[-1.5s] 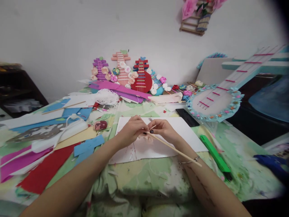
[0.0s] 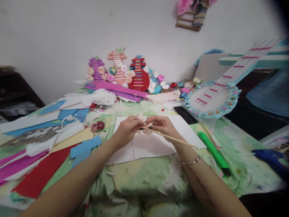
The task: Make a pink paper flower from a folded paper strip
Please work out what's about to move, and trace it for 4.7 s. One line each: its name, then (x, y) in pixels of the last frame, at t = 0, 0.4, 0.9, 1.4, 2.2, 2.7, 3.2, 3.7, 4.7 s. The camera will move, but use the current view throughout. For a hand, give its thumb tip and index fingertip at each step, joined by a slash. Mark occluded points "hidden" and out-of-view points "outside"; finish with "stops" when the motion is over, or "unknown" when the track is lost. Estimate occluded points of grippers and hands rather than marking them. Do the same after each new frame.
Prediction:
thin wooden stick: (170, 137) (168, 123) (166, 122) (166, 125) (165, 124) (166, 123) (166, 123) (167, 123) (170, 123)
left hand: (141, 125)/(144, 128) (141, 124)/(142, 126) (145, 126)/(143, 126) (145, 128)/(143, 125) (145, 128)/(142, 125) (143, 125)/(140, 123) (143, 127)/(140, 123) (143, 126)/(142, 124) (145, 127)/(143, 125)

